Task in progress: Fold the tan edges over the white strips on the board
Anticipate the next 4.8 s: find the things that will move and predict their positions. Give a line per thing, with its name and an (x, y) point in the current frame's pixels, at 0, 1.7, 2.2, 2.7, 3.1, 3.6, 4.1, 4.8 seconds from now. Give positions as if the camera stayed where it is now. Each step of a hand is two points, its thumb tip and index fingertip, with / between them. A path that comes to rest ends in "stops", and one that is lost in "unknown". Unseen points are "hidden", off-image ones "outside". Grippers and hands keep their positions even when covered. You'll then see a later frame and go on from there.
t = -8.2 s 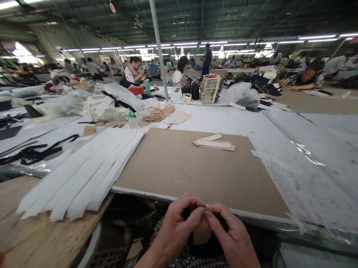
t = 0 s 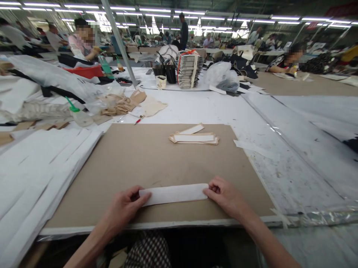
left hand: (152, 192)/(147, 201) (145, 202)/(141, 205) (146, 201)/(139, 206) (146, 203)/(138, 205) (148, 195)/(138, 201) (149, 194)/(140, 201) (147, 202)/(140, 198) (145, 215)/(153, 199)

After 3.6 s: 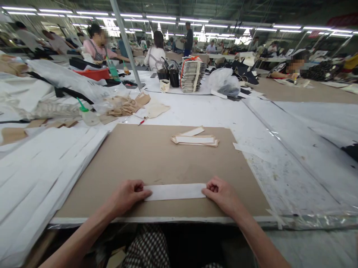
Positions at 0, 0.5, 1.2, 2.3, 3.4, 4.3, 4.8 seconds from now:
white strip: (176, 191) (184, 193) (178, 193) (176, 191) (181, 192) (112, 180) (30, 257)
left hand: (151, 191)/(141, 197) (148, 198)/(141, 194) (146, 210)/(154, 195) (150, 206)/(153, 196) (146, 194)/(145, 196) (30, 221)/(42, 220) unknown
right hand: (204, 189)/(208, 194) (206, 192)/(209, 179) (217, 206)/(199, 194) (209, 201)/(200, 188) (203, 208)/(198, 193) (152, 213)/(148, 203) (154, 207)/(149, 210)

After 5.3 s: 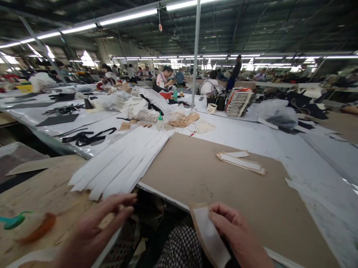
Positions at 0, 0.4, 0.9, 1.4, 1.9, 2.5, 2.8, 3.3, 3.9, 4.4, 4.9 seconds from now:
tan fabric strip with white backing: (210, 237) outside outside outside outside outside outside outside outside outside outside
left hand: (145, 216)/(149, 202) (226, 247)/(219, 231) (226, 256)/(238, 259) (225, 255)/(238, 256) (224, 247)/(238, 249) (222, 244)/(235, 252) (214, 234)/(226, 238) (226, 259)/(222, 243) (224, 254)/(233, 254) (223, 252)/(231, 256) (223, 254)/(232, 257)
right hand: (208, 211)/(207, 222) (237, 249)/(224, 246) (234, 264)/(225, 258) (231, 267)/(221, 258) (227, 253)/(221, 261) (225, 252)/(222, 262) (227, 253)/(225, 266) (233, 256)/(224, 259) (227, 261)/(221, 262) (225, 260)/(220, 263) (224, 259)/(219, 264)

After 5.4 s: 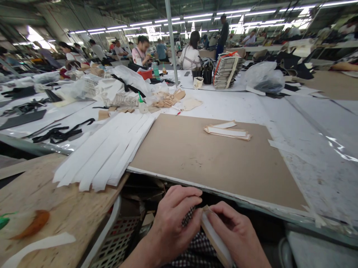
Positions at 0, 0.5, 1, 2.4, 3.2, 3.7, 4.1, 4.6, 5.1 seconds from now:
tan fabric strip with white backing: (215, 238) (213, 238) (215, 230) (211, 232) (211, 233) (211, 233) (211, 232) (209, 200) (221, 217)
left hand: (196, 206)/(204, 204) (202, 210)/(210, 211) (201, 209)/(211, 212) (194, 195)/(199, 191) (204, 207)/(202, 207) (203, 205)/(201, 210) (202, 204)/(203, 206) (178, 186)/(175, 185) (179, 200)/(173, 184)
right hand: (207, 214)/(204, 222) (208, 216)/(201, 214) (207, 215)/(199, 211) (204, 209)/(199, 213) (203, 207)/(199, 213) (203, 207)/(199, 216) (202, 207)/(199, 214) (243, 210)/(241, 211) (250, 218)/(238, 216)

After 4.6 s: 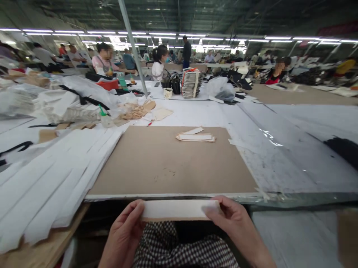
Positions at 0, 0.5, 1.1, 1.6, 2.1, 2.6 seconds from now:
tan fabric strip with white backing: (178, 210) (188, 224) (192, 241) (190, 239) (191, 244) (193, 244)
left hand: (145, 205)/(145, 204) (146, 220)/(139, 204) (195, 228)/(194, 233) (193, 225)/(189, 229) (195, 229)/(191, 234) (198, 228)/(195, 232)
right hand: (206, 211)/(207, 212) (210, 216)/(204, 217) (201, 225)/(199, 233) (201, 212)/(196, 227) (198, 219)/(198, 234) (207, 214)/(200, 232)

